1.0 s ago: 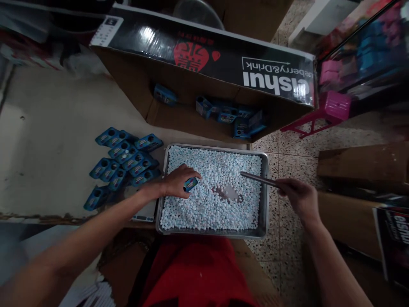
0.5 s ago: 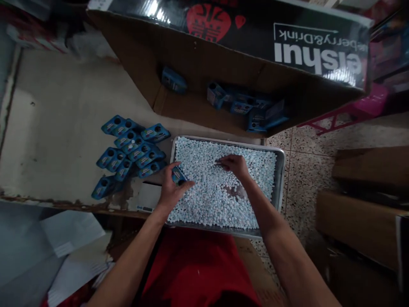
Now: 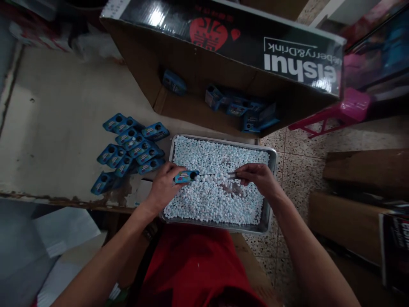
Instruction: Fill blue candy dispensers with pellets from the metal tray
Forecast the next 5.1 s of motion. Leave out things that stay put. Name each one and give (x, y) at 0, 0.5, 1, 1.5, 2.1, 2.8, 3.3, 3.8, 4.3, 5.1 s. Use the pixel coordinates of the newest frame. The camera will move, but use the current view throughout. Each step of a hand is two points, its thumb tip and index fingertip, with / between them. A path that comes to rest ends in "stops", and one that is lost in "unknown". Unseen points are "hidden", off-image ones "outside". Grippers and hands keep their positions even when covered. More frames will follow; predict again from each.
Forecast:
long metal scoop: (220, 174) (220, 178) (209, 174) (214, 178) (235, 179) (225, 169) (220, 192) (228, 187) (216, 184) (228, 187)
blue candy dispenser: (186, 177) (188, 177) (181, 183) (182, 181) (187, 178) (179, 181) (192, 188) (186, 191) (180, 185) (183, 180)
left hand: (184, 180)/(186, 171) (188, 179)/(188, 171) (184, 188)/(181, 179) (182, 186)/(182, 177) (188, 182)/(187, 173) (181, 186)/(177, 178) (195, 194)/(192, 184) (188, 198)/(185, 187) (182, 191)/(179, 180) (187, 187)/(183, 177)
right hand: (237, 173)/(236, 172) (241, 178)/(233, 175) (212, 174)/(212, 174) (231, 177)/(231, 175) (261, 183)/(257, 178) (230, 171)/(229, 169) (233, 190)/(224, 188) (237, 190)/(237, 188) (236, 187)/(235, 184) (249, 192)/(245, 186)

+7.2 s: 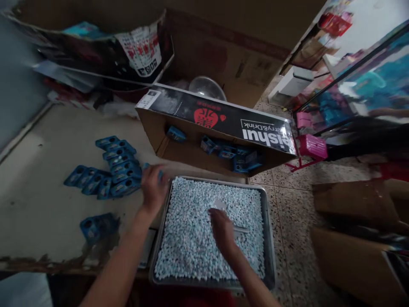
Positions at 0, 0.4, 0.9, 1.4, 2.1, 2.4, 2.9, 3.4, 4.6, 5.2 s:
long metal scoop: (238, 229) (223, 225) (227, 226) (242, 211) (188, 168) (200, 191) (244, 211) (255, 226) (212, 231) (253, 244)
blue candy dispenser: (176, 134) (179, 139) (174, 181) (177, 215) (217, 252) (217, 252) (217, 252) (217, 252) (189, 228) (186, 216)
left hand: (162, 175)/(164, 167) (176, 138)/(181, 135) (176, 180)/(173, 177) (179, 219)/(171, 203) (184, 196)/(184, 177) (190, 204)/(188, 188) (186, 231)/(186, 216) (217, 228)/(219, 211) (183, 227)/(183, 218) (189, 217)/(180, 206)
right hand: (211, 219)/(204, 212) (243, 231)/(239, 227) (237, 239)/(235, 239) (252, 226)/(251, 225) (199, 176)/(200, 173) (214, 201)/(210, 199) (256, 228)/(253, 226) (268, 246)/(265, 242) (232, 235)/(224, 236) (272, 251)/(268, 250)

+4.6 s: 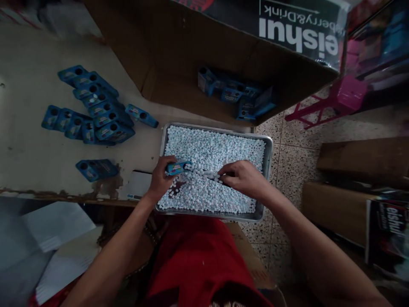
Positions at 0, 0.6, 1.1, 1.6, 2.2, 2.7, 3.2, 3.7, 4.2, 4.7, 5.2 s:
long metal scoop: (206, 174) (248, 188) (223, 176) (209, 175) (251, 177) (209, 167) (197, 178) (215, 175) (205, 174) (206, 175) (244, 187)
blue candy dispenser: (178, 168) (176, 158) (186, 164) (181, 174) (172, 176) (169, 176) (175, 178) (171, 181) (175, 179) (176, 175) (160, 163)
left hand: (178, 171)/(177, 163) (184, 162)/(174, 152) (192, 167)/(183, 159) (179, 179)/(179, 168) (177, 179)/(171, 171) (171, 180)/(168, 172) (175, 183)/(175, 173) (176, 186)/(170, 177) (177, 184)/(175, 174) (177, 180)/(174, 170) (164, 169)/(158, 159)
right hand: (226, 178)/(217, 179) (265, 194)/(261, 193) (224, 177)/(220, 175) (225, 177)/(218, 177) (262, 181)/(258, 180) (221, 169)/(216, 167) (213, 176)/(208, 180) (219, 177)/(216, 175) (222, 172)/(216, 173) (228, 177)/(219, 178) (263, 196)/(260, 195)

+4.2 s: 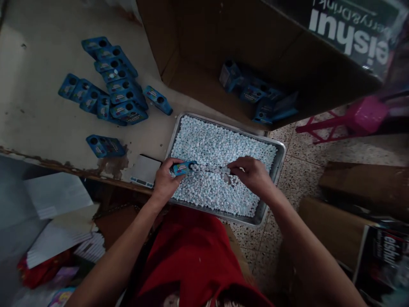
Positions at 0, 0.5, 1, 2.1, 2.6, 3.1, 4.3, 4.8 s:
long metal scoop: (214, 169) (219, 169) (249, 189) (229, 170) (248, 153) (219, 157) (214, 159) (244, 188)
blue candy dispenser: (183, 168) (186, 165) (171, 150) (142, 129) stops
blue candy dispenser: (230, 76) (230, 76) (230, 76) hidden (202, 126) (203, 155) (187, 161) (185, 161)
left hand: (184, 174)/(183, 164) (185, 169)/(183, 159) (174, 157)/(169, 145) unknown
right hand: (232, 169)/(225, 169) (242, 175)/(232, 174) (268, 201)/(264, 199) (239, 178)/(236, 176) (270, 165)/(265, 163) (229, 157)/(224, 158) (233, 159)/(227, 159) (259, 194)/(256, 195)

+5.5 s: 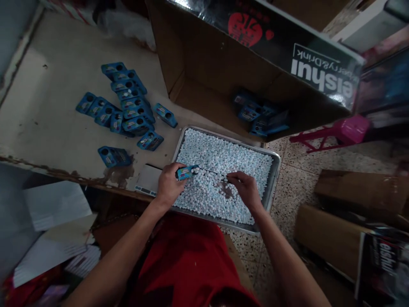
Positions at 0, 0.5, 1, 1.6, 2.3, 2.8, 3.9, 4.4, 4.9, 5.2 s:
long metal scoop: (214, 173) (222, 176) (227, 162) (215, 175) (236, 163) (211, 172) (242, 188) (232, 184) stops
blue candy dispenser: (187, 172) (199, 172) (187, 175) (190, 177) (193, 175) (180, 177) (196, 174) (125, 167) (130, 147) (130, 147)
blue candy dispenser: (249, 114) (249, 114) (249, 114) (249, 114) (249, 114) (249, 114) (249, 114) (249, 114) (241, 119) (194, 169)
left hand: (185, 177)/(185, 169) (195, 175)/(199, 166) (188, 180)/(187, 171) (190, 181)/(190, 172) (196, 182)/(194, 170) (181, 182)/(179, 172) (197, 182)/(197, 171) (137, 169)/(123, 164) (154, 161)/(136, 150) (197, 174)/(192, 165)
right hand: (229, 178)/(227, 178) (241, 181)/(234, 179) (232, 164)/(229, 165) (232, 172)/(227, 172) (243, 163)/(241, 163) (228, 167)/(226, 166) (257, 193)/(255, 192) (245, 174)/(243, 170) (242, 125)/(244, 117) (224, 180)/(226, 168)

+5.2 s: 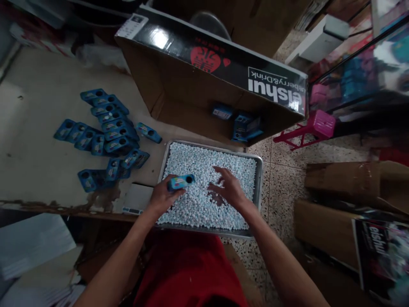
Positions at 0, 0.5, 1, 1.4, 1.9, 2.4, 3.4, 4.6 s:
long metal scoop: (216, 194) (228, 189) (217, 190) (219, 190) (212, 186) (216, 192) (211, 194) (231, 174)
blue candy dispenser: (181, 182) (173, 163) (194, 170) (194, 171) (190, 174) (189, 176) (188, 174) (198, 165)
left hand: (184, 187)/(179, 179) (181, 169)/(175, 163) (202, 174)/(192, 166) (196, 175)/(193, 167) (181, 178)/(193, 170) (183, 177)/(191, 171) (185, 178)/(189, 169) (194, 171)/(198, 160)
right hand: (212, 189)/(212, 177) (236, 202)/(235, 202) (216, 199)/(214, 193) (224, 210)/(218, 199) (227, 202)/(218, 199) (235, 205)/(224, 200) (225, 207)/(215, 197) (235, 183)/(232, 174)

